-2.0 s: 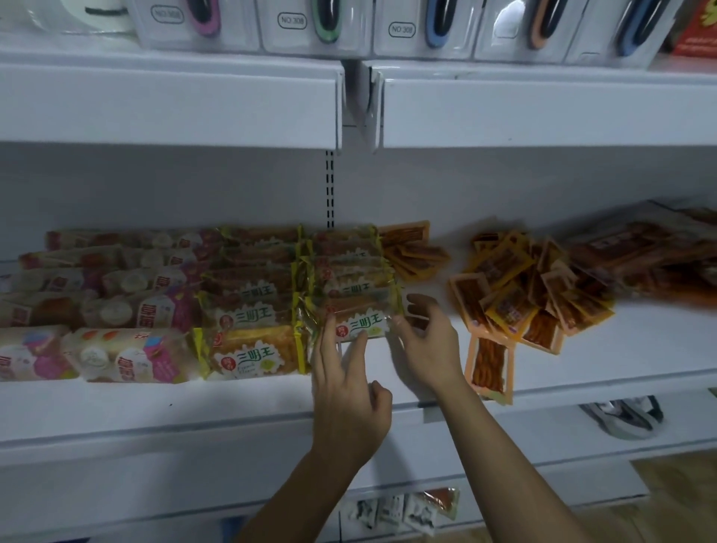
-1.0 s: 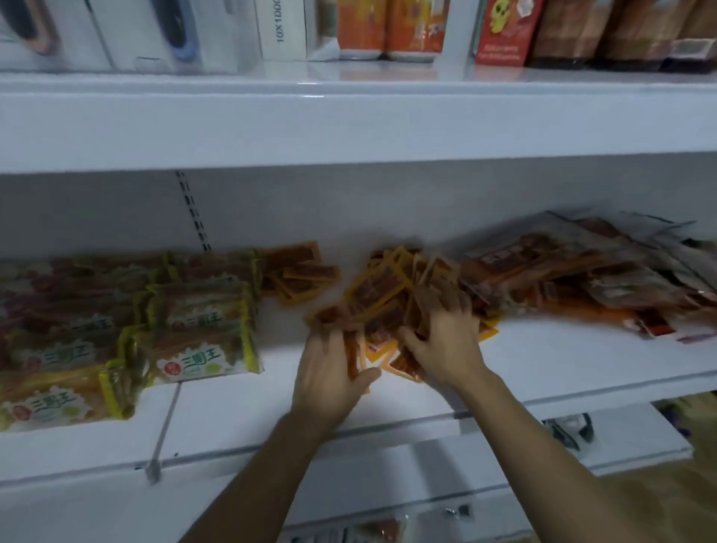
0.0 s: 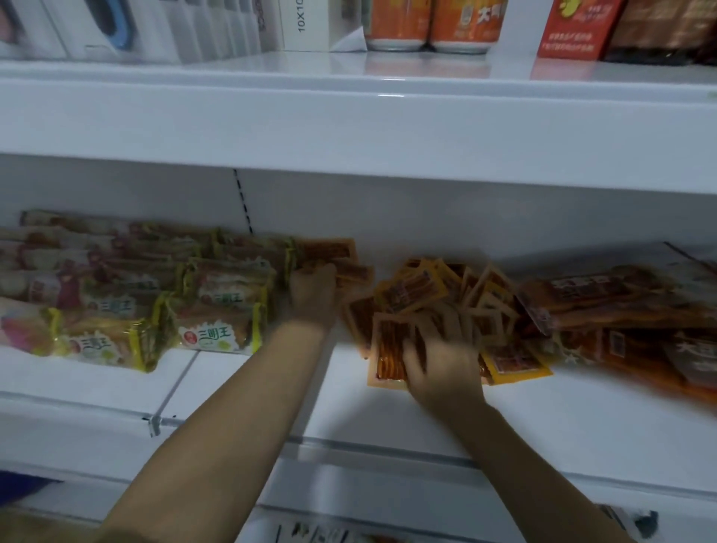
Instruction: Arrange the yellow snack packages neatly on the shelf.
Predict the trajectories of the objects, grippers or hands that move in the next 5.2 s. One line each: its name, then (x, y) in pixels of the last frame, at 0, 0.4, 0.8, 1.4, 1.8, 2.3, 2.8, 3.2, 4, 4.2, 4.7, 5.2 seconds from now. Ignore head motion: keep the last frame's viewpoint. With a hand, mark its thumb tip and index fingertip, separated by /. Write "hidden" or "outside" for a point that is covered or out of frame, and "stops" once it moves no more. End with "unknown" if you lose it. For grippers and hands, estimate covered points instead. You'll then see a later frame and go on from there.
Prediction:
small stack of yellow snack packets: (347, 275) (354, 277) (340, 290) (332, 311) (302, 319) (271, 319) (270, 309) (302, 312) (332, 333) (334, 337) (328, 361) (322, 350)
pale orange snack packet: (327, 250) (327, 250) (327, 250) (327, 250) (311, 257) (319, 277) (336, 250) (344, 288) hidden hidden hidden hidden
pale orange spicy strip packet: (391, 350) (393, 350) (396, 379) stops
left hand: (333, 272)/(341, 275) (344, 264)/(346, 265) (335, 303)/(337, 282) (332, 314)/(328, 303) (289, 305)/(286, 296) (254, 306)/(258, 295) (258, 296)/(256, 276) (291, 293)/(302, 271) (312, 336)/(324, 331) (318, 334)/(332, 328) (331, 337)/(346, 322) (318, 333)/(343, 321)
right hand: (413, 341)/(415, 320) (426, 339)/(419, 337) (364, 296)/(367, 276) (332, 302)/(334, 301) (315, 271)/(328, 248) (320, 285)/(324, 270) (337, 256)/(340, 251) (351, 280)/(344, 267) (342, 326)/(359, 300) (335, 330)/(352, 305) (314, 393)/(293, 304) (279, 397)/(298, 292)

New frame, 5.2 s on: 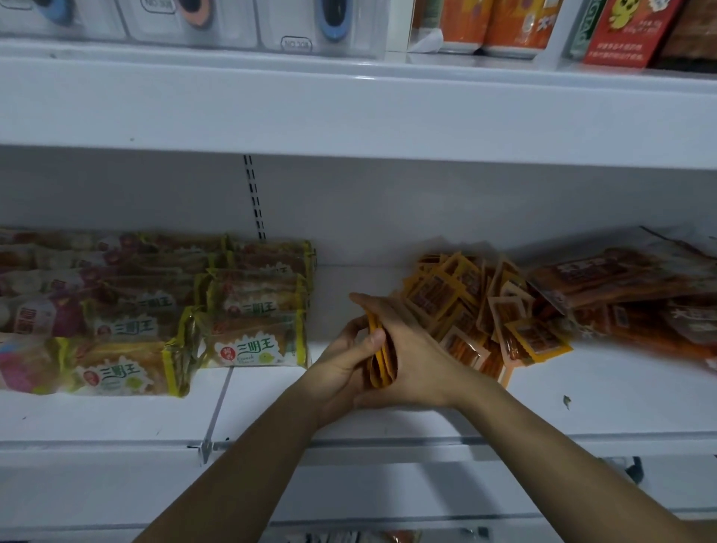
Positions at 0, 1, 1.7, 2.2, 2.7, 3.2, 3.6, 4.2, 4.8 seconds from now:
small stack of yellow snack packets: (380, 349) (350, 285) (344, 259) stops
yellow snack packet: hidden hidden hidden hidden hidden (398, 332) (359, 313) (380, 327) (378, 282)
left hand: (392, 331)/(388, 320) (330, 286)/(324, 281) (304, 277)/(303, 263) (303, 275)/(305, 263) (374, 304)/(376, 278) (404, 351)/(396, 312) (343, 306)/(347, 298) (363, 306)/(370, 307) (329, 297)/(346, 306)
right hand: (351, 401)/(352, 294) (371, 287)/(369, 273) (357, 258)/(363, 251) (356, 263)/(373, 246) (405, 278)/(399, 264) (431, 298)/(423, 303) (423, 304)/(421, 285) (401, 346)/(395, 335) (400, 280)/(397, 267)

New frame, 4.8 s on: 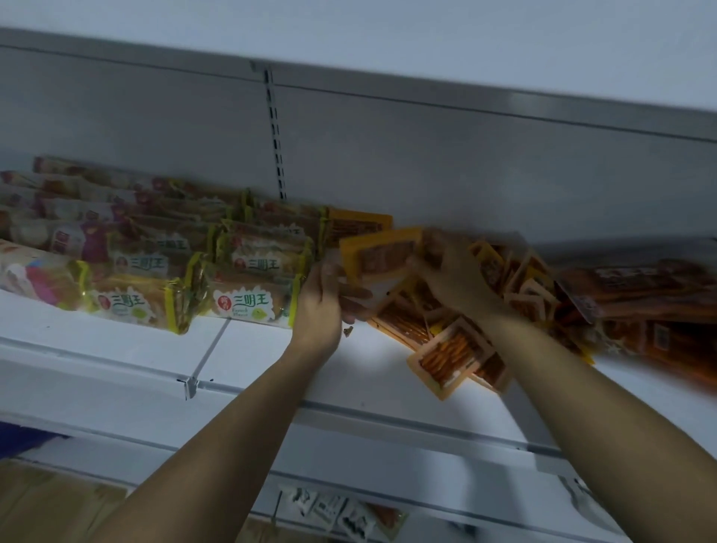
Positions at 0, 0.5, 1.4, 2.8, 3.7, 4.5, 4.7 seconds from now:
yellow snack packet: (383, 255) (360, 232) (360, 236) (360, 236) hidden hidden hidden
yellow snack packet: hidden hidden (417, 292) (399, 308) (363, 236) stops
left hand: (331, 263)/(349, 276) (351, 288)/(358, 298) (411, 345)/(400, 311) (371, 292)/(372, 288) (363, 303)/(362, 284) (374, 286)/(358, 266) (365, 288)/(356, 259)
right hand: (409, 257)/(408, 243) (383, 241)/(385, 235) (425, 301)/(423, 289) (411, 296)/(416, 277) (382, 247)/(386, 232) (398, 308)/(430, 269) (403, 307)/(426, 282)

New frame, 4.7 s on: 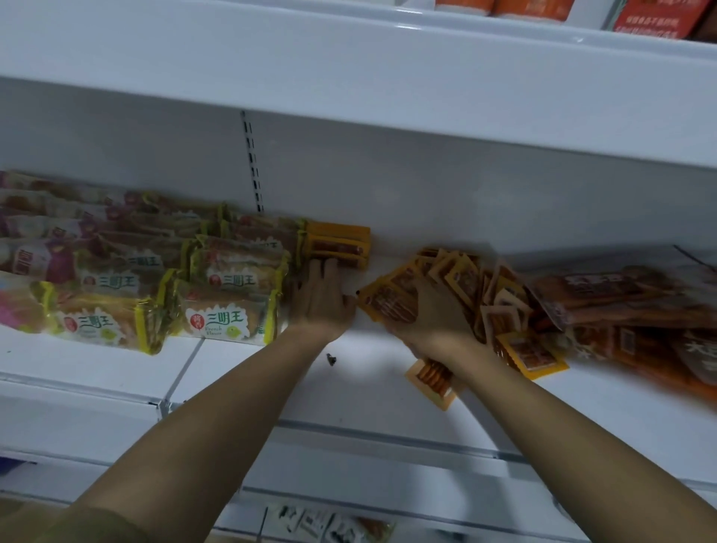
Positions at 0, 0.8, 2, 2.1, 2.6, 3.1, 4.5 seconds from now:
yellow snack packet: (391, 300) (404, 300) (339, 252) (339, 252) (339, 252) (339, 252) hidden
yellow snack packet: hidden hidden (380, 300) (380, 296) (373, 295) (365, 266) (337, 265)
left hand: (344, 300)/(334, 272) (359, 280)/(363, 268) (362, 309)/(341, 270) (362, 306)/(339, 263) (353, 289)/(348, 269) (338, 311)/(339, 291) (358, 314)/(349, 294)
right hand: (381, 319)/(403, 293) (415, 302)/(415, 284) (387, 272)/(378, 262) (391, 299)/(380, 273) (376, 309)/(382, 278) (378, 265)/(383, 259) (445, 278)/(433, 266)

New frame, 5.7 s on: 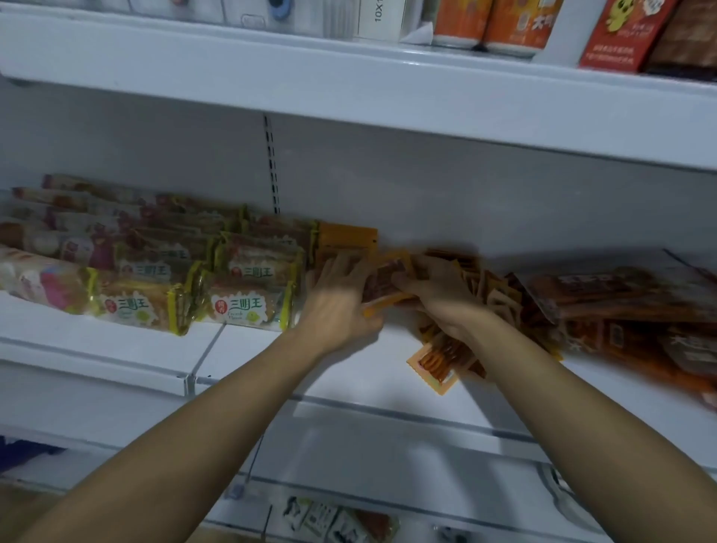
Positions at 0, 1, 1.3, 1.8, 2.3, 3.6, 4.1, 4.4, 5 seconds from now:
yellow snack packet: (389, 280) (354, 261) (346, 259) (341, 263) stops
bunch of yellow snack packets: hidden hidden hidden (442, 279) (425, 280) (395, 299) (391, 317) (374, 324) (320, 328)
left hand: (377, 315)/(370, 276) (354, 319)/(338, 298) (354, 315)/(335, 293) (356, 311)/(334, 294) (353, 313)/(334, 302) (399, 312)/(400, 301) (400, 306)/(406, 302) (394, 317)/(395, 307) (312, 297)/(349, 304)
right hand: (393, 278)/(388, 268) (359, 275)/(373, 253) (357, 273)/(374, 246) (366, 269)/(380, 249) (438, 294)/(417, 251) (422, 290)/(431, 282) (420, 300)/(420, 297) (395, 316)/(399, 300) (336, 333)/(349, 337)

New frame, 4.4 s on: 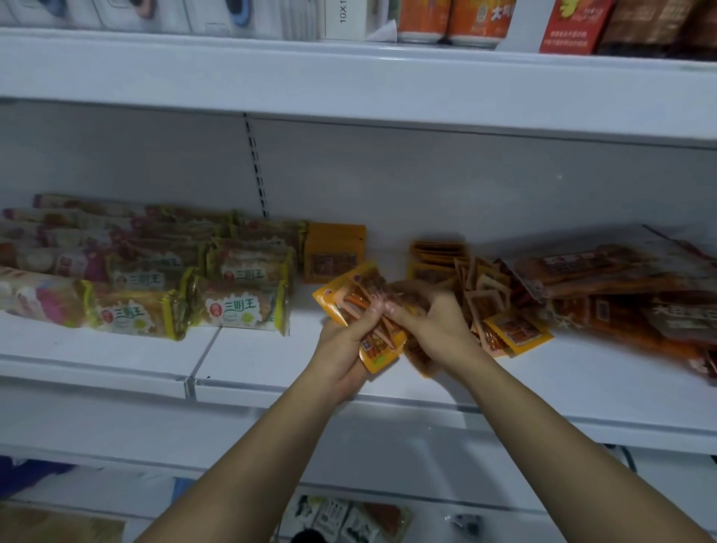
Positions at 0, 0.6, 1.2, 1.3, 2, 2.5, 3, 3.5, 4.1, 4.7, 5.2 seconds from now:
bunch of yellow snack packets: (364, 313) (311, 320) (338, 324) (341, 321) (372, 279) (363, 285) (362, 269) (332, 267) (328, 266) (332, 272) (332, 272)
left hand: (383, 305)/(385, 297) (302, 292)/(339, 297) (358, 311)/(378, 303) (360, 301)/(379, 296) (357, 282)/(353, 264) (349, 282)/(348, 265) (340, 300)/(331, 268) (346, 309)/(339, 298) (344, 311)/(333, 299) (340, 309)/(330, 297) (349, 307)/(347, 283)
right hand: (385, 305)/(388, 289) (328, 324)/(341, 328) (353, 312)/(364, 313) (354, 312)/(362, 311) (383, 281)/(382, 271) (379, 293)/(372, 267) (376, 277)/(373, 256) (347, 275)/(345, 255) (340, 272)/(345, 244) (417, 257)/(427, 228) (430, 249)/(424, 240)

